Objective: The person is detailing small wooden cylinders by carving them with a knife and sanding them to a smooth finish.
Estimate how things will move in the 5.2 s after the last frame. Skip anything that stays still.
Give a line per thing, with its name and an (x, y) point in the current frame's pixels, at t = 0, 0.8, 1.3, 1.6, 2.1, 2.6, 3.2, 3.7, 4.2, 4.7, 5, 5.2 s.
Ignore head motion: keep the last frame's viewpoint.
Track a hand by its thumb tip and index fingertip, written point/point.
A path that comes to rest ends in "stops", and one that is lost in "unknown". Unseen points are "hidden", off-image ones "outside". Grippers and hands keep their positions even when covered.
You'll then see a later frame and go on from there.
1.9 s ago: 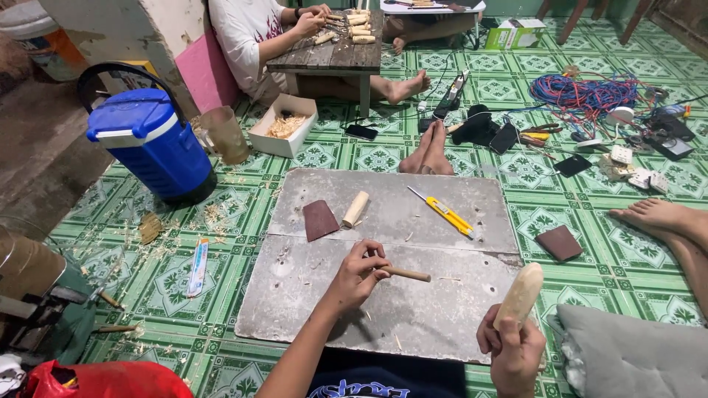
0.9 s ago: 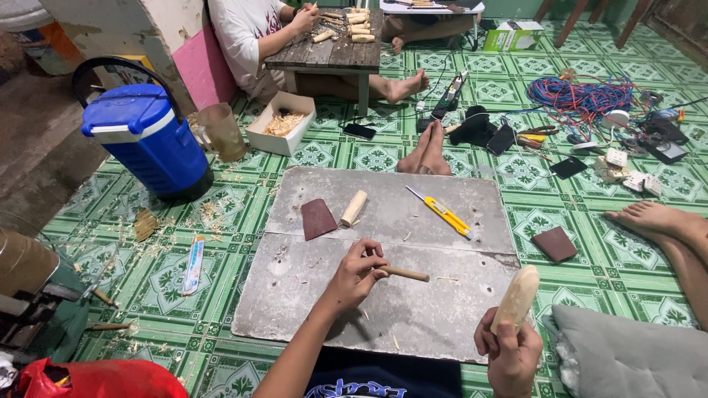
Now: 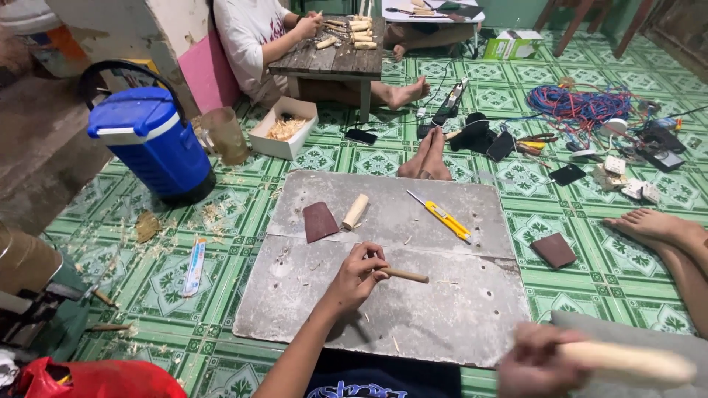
wood-handled carving chisel: (400, 274) (400, 274) (400, 273) (400, 274) (393, 271) (420, 275) (423, 331) (434, 347) (441, 346) (447, 339) (437, 340) (436, 339)
tapered wooden stick with rounded tip: (619, 360) (503, 310) (470, 314) (438, 290) (424, 267) (400, 247) stops
wooden cylinder with carved end hole: hidden hidden hidden hidden (358, 274) (372, 277) (375, 299) (370, 299) (373, 303) (374, 315) stops
left hand: (388, 274)/(390, 273) (383, 273)/(388, 267) (384, 274)/(388, 268) (383, 273)/(387, 267) (385, 274)/(387, 261) (379, 287)/(382, 267) (389, 314)/(387, 286) (388, 319)/(380, 287) (385, 323)/(375, 291) (372, 328)/(392, 307) (384, 332)/(391, 311) (387, 332)/(391, 311)
right hand: (592, 372)/(564, 336) (501, 331)/(475, 340) (471, 360)/(462, 345) (433, 323)/(431, 331) (428, 285)/(446, 295) (426, 269)/(413, 257) (411, 339)/(412, 326) (424, 356)/(422, 343) (436, 353)/(441, 342) (445, 347)/(448, 339) (435, 351)/(440, 339) (433, 347)/(439, 339)

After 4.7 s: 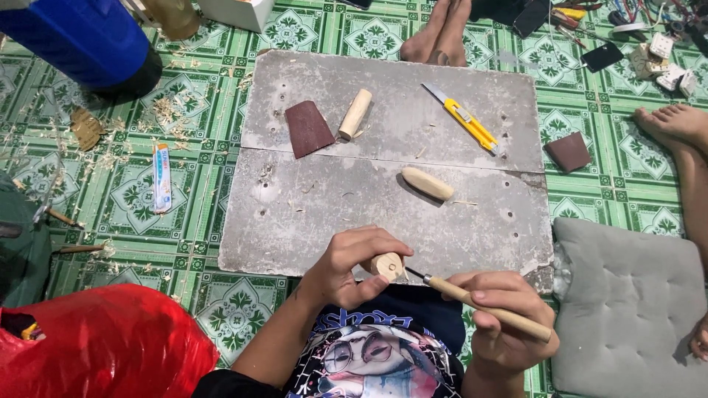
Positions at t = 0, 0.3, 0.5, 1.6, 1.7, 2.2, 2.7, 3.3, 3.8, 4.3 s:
wood-handled carving chisel: (478, 302) (464, 301) (461, 297) (453, 278) (451, 273) (409, 258) (417, 259) (425, 258) (421, 253) (417, 250)
wooden cylinder with carved end hole: (386, 265) (386, 270) (386, 270) (388, 258) (388, 255) (383, 250) (396, 251) (398, 249) (395, 243) (391, 239)
left hand: (384, 282)/(407, 256) (398, 285)/(407, 262) (401, 285)/(406, 262) (404, 265)/(400, 249) (400, 258)/(397, 244) (391, 257)/(382, 240) (404, 257)/(395, 243) (412, 257)/(396, 245) (408, 251)/(389, 247) (403, 248)/(387, 246)
right hand: (478, 315)/(476, 300) (464, 316)/(465, 296) (459, 308)/(463, 295) (438, 285)/(452, 272) (436, 284)/(447, 267) (425, 260)/(417, 247) (442, 265)/(413, 244) (438, 265)/(423, 248) (432, 260)/(416, 246) (426, 255)/(412, 241)

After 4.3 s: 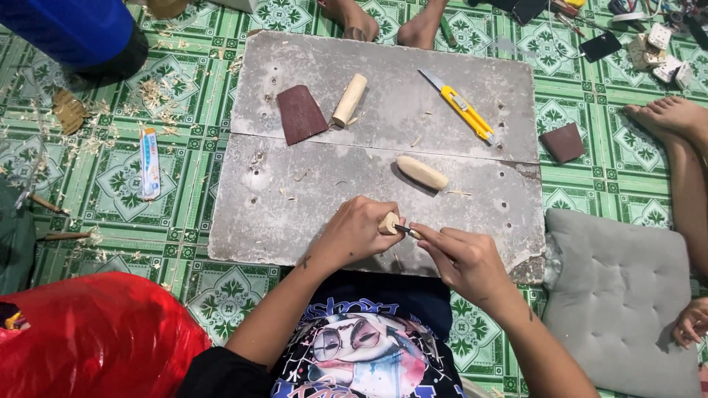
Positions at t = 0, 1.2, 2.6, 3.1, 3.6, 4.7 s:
wood-handled carving chisel: (415, 234) (472, 225) (527, 216) (530, 218) (527, 216) (560, 241)
wooden cylinder with carved end hole: (388, 223) (419, 225) (484, 193) (490, 194) (488, 197) (505, 224)
left hand: (400, 233)/(384, 230) (392, 248)/(387, 207) unknown
right hand: (423, 240)/(409, 225) (425, 231)/(437, 206) (498, 211)/(509, 210) (501, 211)/(515, 207) (497, 219)/(511, 213) (526, 239)/(531, 238)

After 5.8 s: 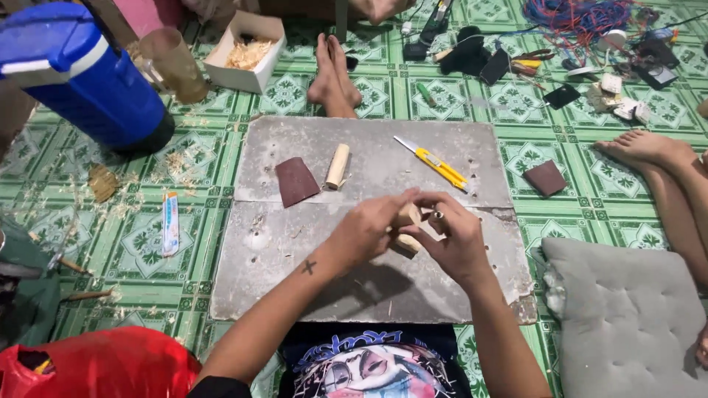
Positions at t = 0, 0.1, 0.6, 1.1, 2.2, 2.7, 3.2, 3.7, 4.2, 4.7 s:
wood-handled carving chisel: (438, 217) (457, 219) (456, 253) (436, 249) (385, 275) (361, 262) (366, 238) (368, 233) (368, 223) (366, 227)
tapered wooden stick with rounded tip: (407, 242) (407, 242) (407, 242) (407, 242) (407, 242) (407, 242) (407, 242) (407, 242) (398, 230) (391, 221)
wooden cylinder with carved end hole: (407, 216) (377, 206) (198, 243) (279, 244) (349, 265) (347, 264) (362, 250) (353, 253) hidden hidden
left hand: (397, 226)/(408, 193) (374, 217)/(383, 192) (218, 240)/(192, 206) (298, 252)/(292, 229) (361, 279)/(354, 255) (360, 274)/(353, 256) (377, 259)/(371, 247) (372, 257)/(367, 245) (369, 244)/(376, 234) (362, 236)/(375, 242)
right hand: (402, 228)/(441, 235) (415, 229)/(451, 232) (426, 246)/(453, 272) (419, 253)/(429, 262) (389, 283)/(380, 264) (380, 272)/(374, 261) (377, 235)/(373, 234) (358, 238)/(356, 228) (357, 228)/(358, 226) (386, 233)/(391, 211)

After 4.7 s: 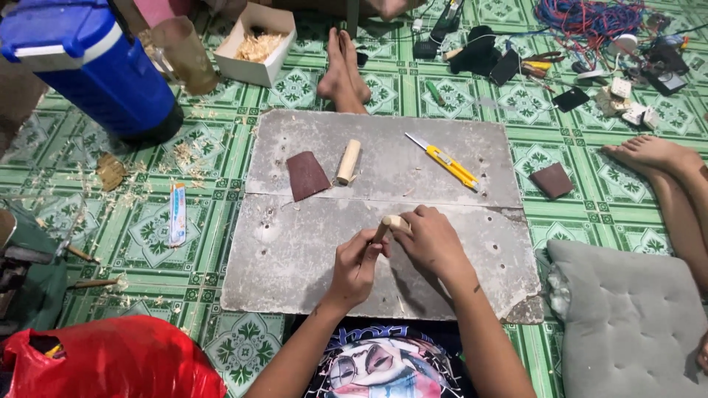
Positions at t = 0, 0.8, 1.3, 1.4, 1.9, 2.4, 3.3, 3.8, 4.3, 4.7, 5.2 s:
wood-handled carving chisel: (382, 231) (379, 233) (383, 232) (384, 229) (382, 231) (381, 232) (384, 247) (365, 245) (366, 240) (375, 238) (380, 238)
tapered wooden stick with rounded tip: (402, 226) (434, 220) (498, 180) (609, 163) (453, 183) (436, 210) (402, 257) stops
left hand: (379, 240)/(390, 247) (379, 242)/(388, 242) (380, 243)/(388, 238) (382, 241)/(389, 235) (380, 241)/(387, 236) (380, 242)/(387, 235) (379, 252)/(375, 236) (383, 258)/(373, 253) stops
right hand: (397, 237)/(402, 216) (449, 240)/(455, 229) (511, 224)/(495, 209) (531, 208)/(507, 209) (476, 216)/(479, 219) (453, 227)/(461, 199) (395, 260)/(401, 198) (372, 217)/(392, 257) (402, 192)/(415, 239) (424, 185)/(430, 226) (438, 182)/(437, 219)

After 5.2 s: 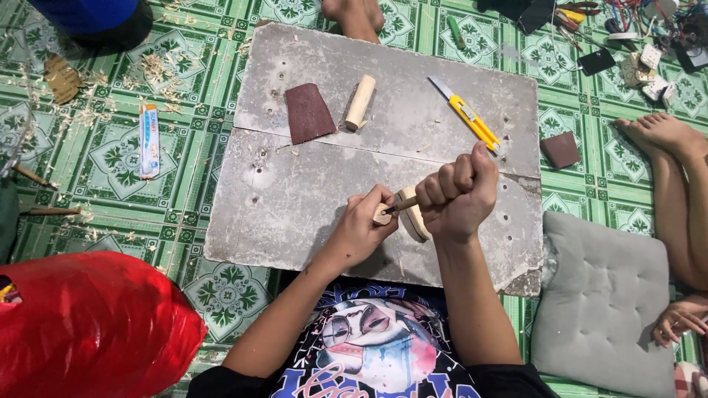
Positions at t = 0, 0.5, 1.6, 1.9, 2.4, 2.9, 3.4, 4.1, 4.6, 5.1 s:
wood-handled carving chisel: (407, 202) (409, 204) (415, 204) (418, 202) (419, 200) (421, 198) (441, 192) (440, 194) (439, 193) (439, 200)
tapered wooden stick with rounded tip: (415, 219) (415, 219) (415, 219) (415, 219) (415, 219) (415, 219) (428, 218) (574, 162) (598, 155) (585, 165)
wooden cylinder with carved end hole: (382, 216) (381, 217) (403, 213) hidden hidden hidden (396, 220) (394, 223) stops
left hand: (401, 219)/(388, 211) (403, 220)/(388, 214) (430, 216)/(422, 198) (431, 205)/(426, 197) (422, 203)/(421, 198) (423, 200)/(421, 199) (425, 201)/(428, 199) (423, 209)/(426, 200) (422, 208)/(424, 199) (421, 214)/(421, 205)
right hand: (489, 146)/(477, 189) (494, 152)/(478, 191) (487, 152)/(470, 199) (498, 151)/(478, 197) (501, 152)/(480, 196) (498, 161)/(464, 187) (427, 234)/(430, 211) (564, 208)/(548, 201) (563, 236)/(562, 223) (586, 224)/(561, 233)

